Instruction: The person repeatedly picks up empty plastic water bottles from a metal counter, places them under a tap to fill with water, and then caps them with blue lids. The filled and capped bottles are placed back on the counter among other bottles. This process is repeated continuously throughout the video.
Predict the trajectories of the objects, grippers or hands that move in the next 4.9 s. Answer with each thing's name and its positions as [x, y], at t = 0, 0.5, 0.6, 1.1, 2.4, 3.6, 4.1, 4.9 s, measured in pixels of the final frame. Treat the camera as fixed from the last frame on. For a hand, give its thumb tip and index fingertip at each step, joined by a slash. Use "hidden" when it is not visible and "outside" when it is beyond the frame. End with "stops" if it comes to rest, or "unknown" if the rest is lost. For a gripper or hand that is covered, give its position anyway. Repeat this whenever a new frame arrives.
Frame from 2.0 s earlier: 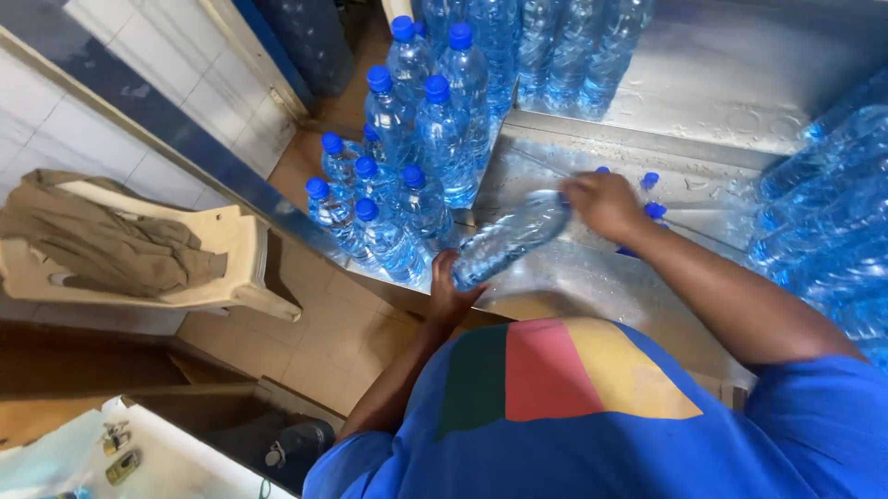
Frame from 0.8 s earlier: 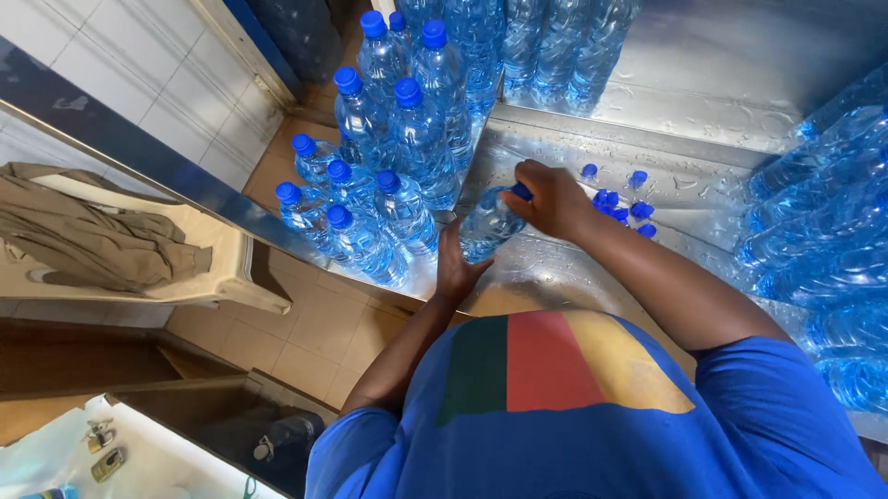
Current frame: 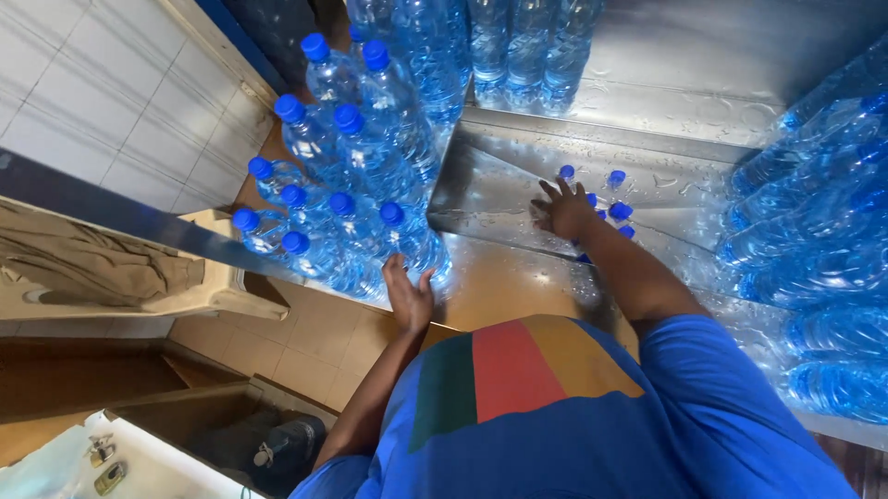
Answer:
clear blue plastic water bottle: hidden hidden hidden [813, 228] [550, 299] [370, 318] [383, 285] [378, 271]
small blue bottle cap: hidden [616, 220] [641, 217] hidden hidden hidden hidden hidden
left hand: [435, 269]/[402, 253] [474, 293]/[467, 281] [488, 283]/[486, 272] [542, 259]/[544, 254] [464, 277]/[456, 271] [425, 305]/[384, 281] [423, 300]/[375, 286] [551, 203]/[518, 181]
right hand: [535, 221]/[533, 200] [610, 226]/[620, 207] [635, 217]/[645, 199] [864, 188]/outside [620, 230]/[610, 239] [376, 281]/[408, 280] [548, 256]/[553, 241] [715, 268]/[726, 263]

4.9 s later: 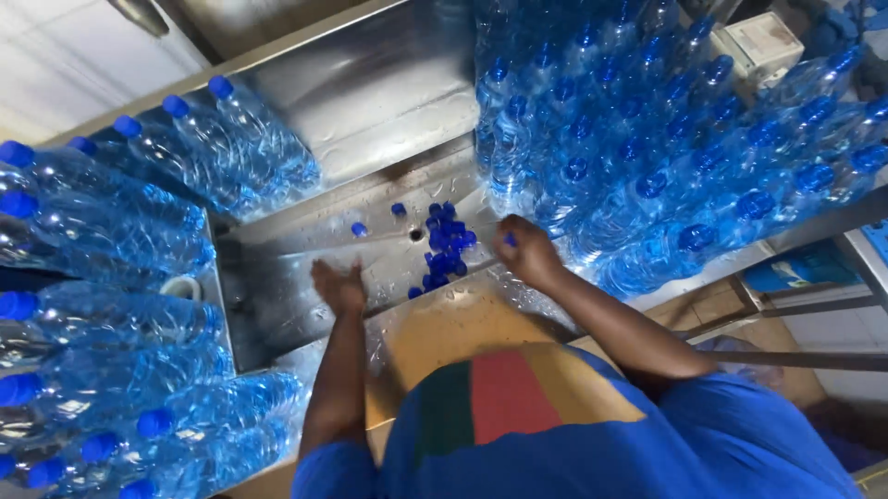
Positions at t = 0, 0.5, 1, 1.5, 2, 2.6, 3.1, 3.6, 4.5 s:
clear blue plastic water bottle: [558, 201] [558, 201] [542, 205] [407, 317] [365, 335] [408, 309] [382, 313] [357, 306] [256, 208]
left hand: [359, 261]/[320, 261] [479, 215]/[449, 184] [562, 219]/[532, 184] [433, 305]/[401, 257] [410, 337]/[364, 280] [438, 318]/[426, 268] [412, 319]/[402, 274] [379, 296]/[368, 275] [281, 189]/[231, 206]
right hand: [492, 242]/[496, 234] [543, 277]/[540, 267] [601, 241]/[590, 237] [377, 269]/[383, 263] [364, 289]/[364, 274] [451, 247]/[462, 240] [433, 258]/[451, 267] [406, 238]/[420, 270] [446, 196]/[442, 184]

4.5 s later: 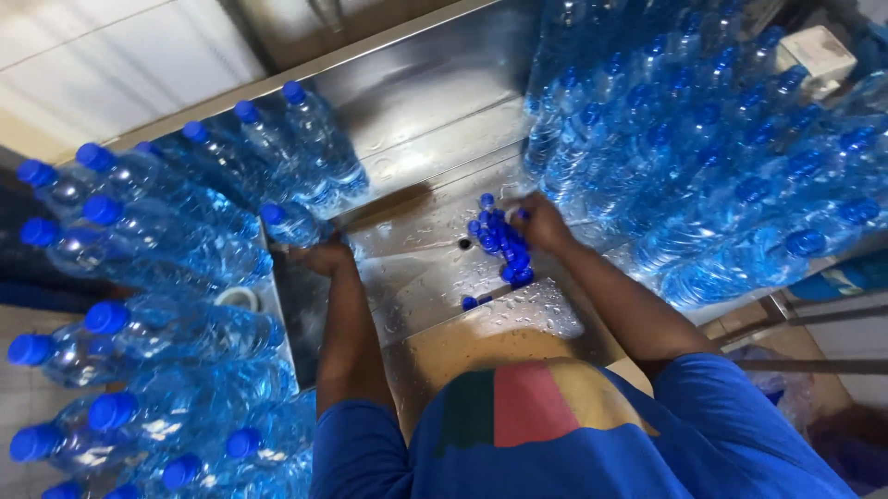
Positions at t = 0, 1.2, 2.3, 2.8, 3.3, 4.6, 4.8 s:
clear blue plastic water bottle: hidden [547, 187] [451, 302] [453, 293] [399, 283] [306, 279] [306, 279]
left hand: [334, 212]/[281, 231] [413, 246]/[424, 254] [387, 295]/[400, 306] [426, 329]/[391, 295] [433, 277]/[393, 263] [401, 284]/[371, 291] [421, 284]/[406, 283]
right hand: [509, 220]/[503, 207] [543, 171]/[547, 164] [522, 276]/[526, 256] [508, 233]/[513, 259] [381, 279]/[378, 257] [560, 157]/[554, 153] [569, 85]/[588, 67]

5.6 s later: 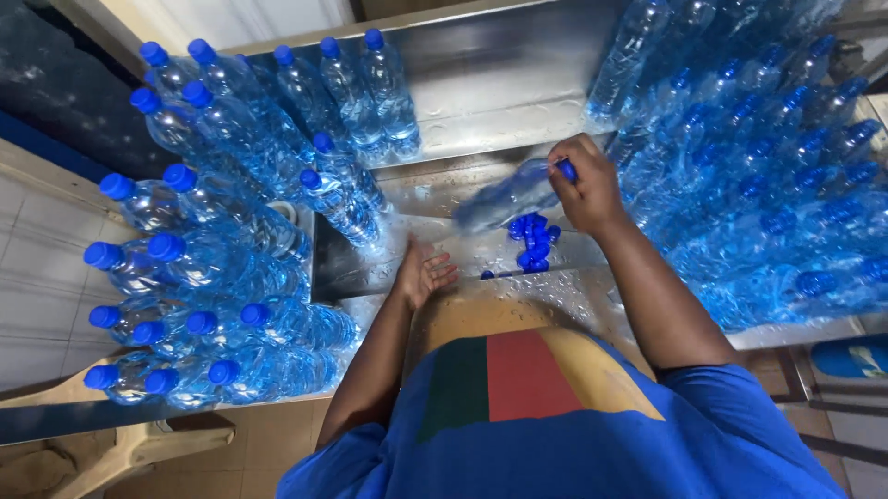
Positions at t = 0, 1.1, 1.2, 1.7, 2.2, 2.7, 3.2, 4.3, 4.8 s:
clear blue plastic water bottle: [509, 195] [465, 261] [466, 268] [472, 264] [413, 247] [338, 234] stops
left hand: [414, 232]/[436, 243] [411, 257]/[420, 266] [410, 262]/[421, 275] [448, 310]/[428, 265] [444, 251]/[413, 245] [375, 230]/[338, 241] [394, 242]/[365, 251] [390, 202]/[386, 178] [449, 251]/[440, 232]
right hand: [548, 165]/[550, 164] [533, 214]/[539, 211] [539, 220]/[542, 211] [530, 208]/[533, 227] [420, 239]/[423, 219] [504, 263]/[506, 261] [543, 267]/[545, 261] [505, 259]/[508, 257] [531, 212]/[533, 200]

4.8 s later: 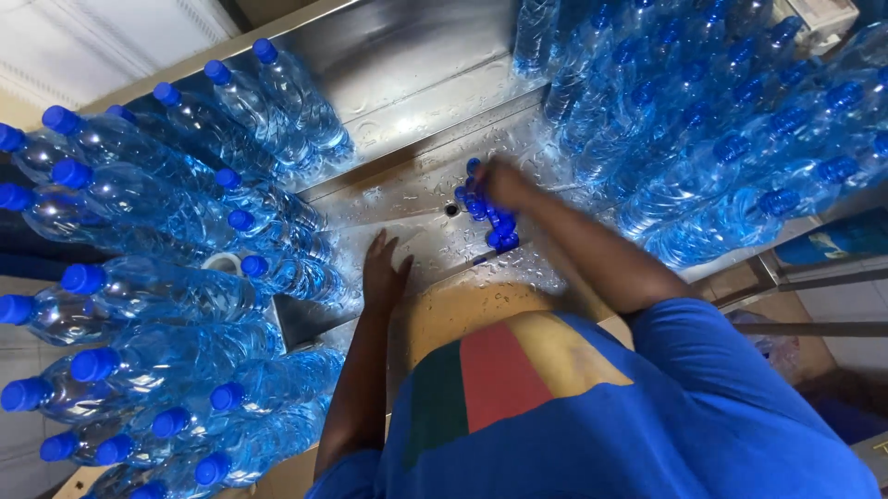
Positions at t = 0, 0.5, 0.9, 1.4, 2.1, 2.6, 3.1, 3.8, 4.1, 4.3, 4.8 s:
clear blue plastic water bottle: hidden [603, 134] [595, 157] [462, 224] [455, 279] [438, 256] [434, 267] [430, 269] [394, 248] [391, 246] [321, 191]
left hand: [411, 254]/[397, 236] [419, 257]/[405, 239] [421, 264]/[412, 251] [382, 234]/[407, 230] [390, 275]/[413, 283] [357, 260]/[368, 261] [365, 271]/[385, 276] [411, 306]/[372, 274] [406, 285]/[357, 262] [415, 242]/[368, 228] [362, 183]/[311, 194]
right hand: [484, 191]/[482, 178] [625, 84]/[651, 59] [607, 108]/[625, 100] [534, 161]/[522, 160] [519, 232]/[483, 222] [510, 193]/[486, 174] [504, 213]/[499, 202] [474, 191]/[491, 215] [414, 202]/[415, 205] [375, 243]/[380, 221] [511, 233]/[515, 220]

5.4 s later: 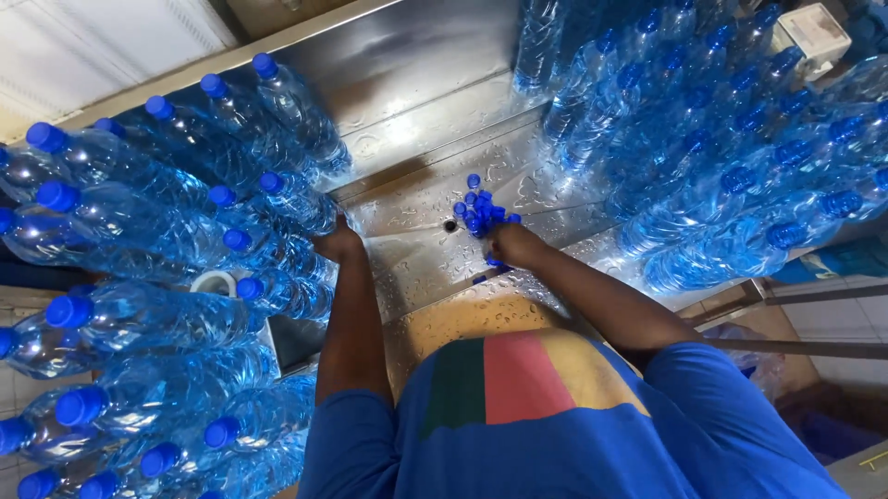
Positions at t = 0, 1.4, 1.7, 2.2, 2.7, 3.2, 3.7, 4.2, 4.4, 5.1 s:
clear blue plastic water bottle: hidden [590, 135] [540, 174] [463, 260] [456, 274] [448, 259] [388, 249] [336, 243] [334, 228] [329, 234]
left hand: [343, 196]/[305, 221] [459, 280]/[452, 262] [430, 251]/[431, 242] [403, 264]/[386, 255] [384, 280]/[391, 278] [371, 279]/[367, 270] [405, 279]/[355, 277] [384, 243]/[377, 227] [377, 243]/[382, 244] [414, 243]/[409, 243]
right hand: [493, 260]/[490, 253] [619, 82]/[625, 69] [553, 133]/[564, 131] [537, 178]/[520, 200] [513, 206]/[513, 205] [526, 178]/[522, 200] [402, 199]/[400, 195] [338, 227]/[318, 197] [453, 230]/[454, 219] [596, 64]/[605, 46]

